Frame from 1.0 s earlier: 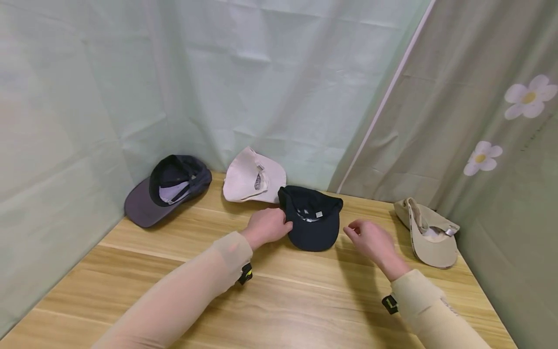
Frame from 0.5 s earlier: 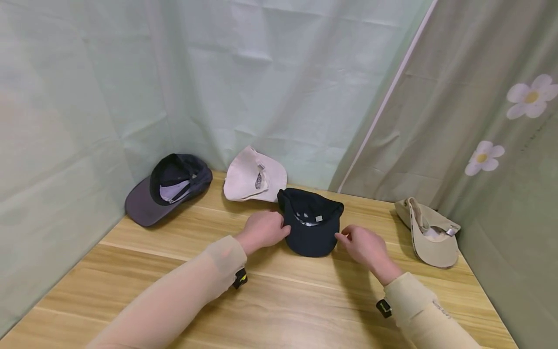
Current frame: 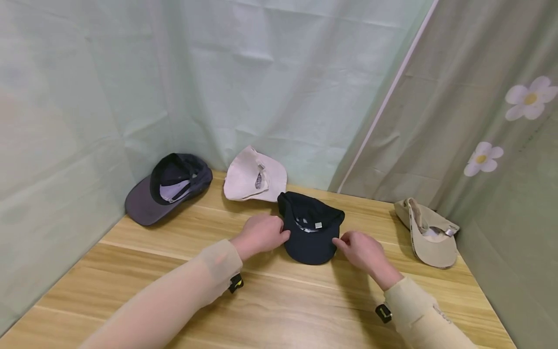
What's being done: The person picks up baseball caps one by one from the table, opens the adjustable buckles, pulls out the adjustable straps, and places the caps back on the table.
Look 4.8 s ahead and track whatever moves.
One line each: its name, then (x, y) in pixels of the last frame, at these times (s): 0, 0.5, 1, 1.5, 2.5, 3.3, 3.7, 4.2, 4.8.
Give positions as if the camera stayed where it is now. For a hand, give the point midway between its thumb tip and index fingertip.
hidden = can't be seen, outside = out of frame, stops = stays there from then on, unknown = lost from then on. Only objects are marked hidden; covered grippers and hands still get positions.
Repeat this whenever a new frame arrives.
black baseball cap: (310, 229) (309, 235) (307, 241) (305, 244) (303, 251) (302, 255) (302, 255) (301, 253) (298, 250)
left hand: (273, 237) (269, 243) (265, 250) (263, 253) (272, 246) (278, 248) stops
right hand: (328, 246) (327, 253) (326, 261) (326, 265) (323, 271) (321, 274) (321, 253) (316, 247) (311, 237)

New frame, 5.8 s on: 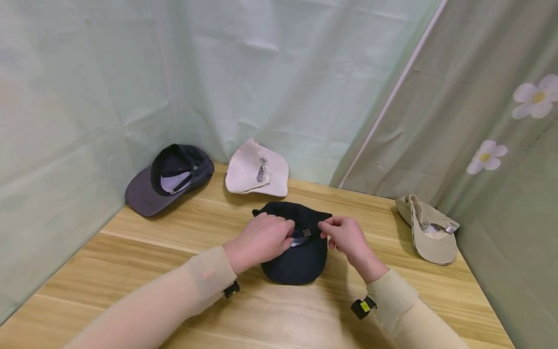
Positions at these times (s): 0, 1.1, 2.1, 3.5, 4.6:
black baseball cap: (296, 243) (289, 253) (289, 254) (293, 253) (297, 251)
left hand: (280, 241) (298, 239) (292, 232) (285, 229) (279, 224)

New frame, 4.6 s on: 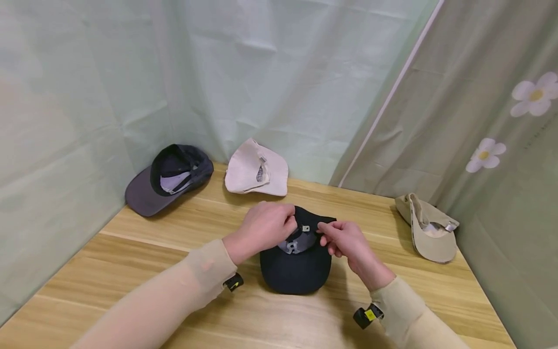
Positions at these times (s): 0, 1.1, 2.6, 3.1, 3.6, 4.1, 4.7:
right hand: (309, 230) (303, 226) (307, 222) (305, 224) (308, 224) (313, 222) (317, 221)

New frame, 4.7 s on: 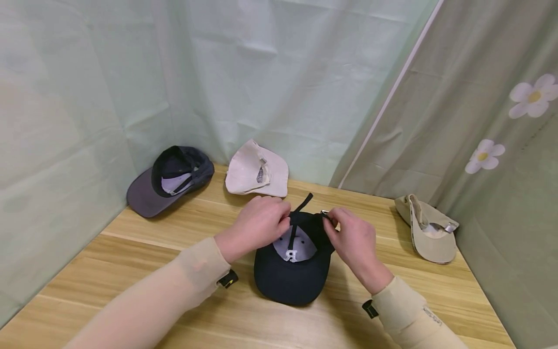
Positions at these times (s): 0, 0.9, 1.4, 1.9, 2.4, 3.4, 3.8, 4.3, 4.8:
black baseball cap: (294, 258) (295, 258) (294, 258) (296, 257) (297, 257) (297, 254) (300, 246) (310, 236) hidden
left hand: (275, 221) (270, 232) (267, 231) (265, 241) (253, 242) (252, 252) (254, 249) (263, 246) unknown
right hand: (317, 222) (311, 241) (311, 249) (321, 247) (325, 271) (316, 281) (321, 267) (330, 255) unknown

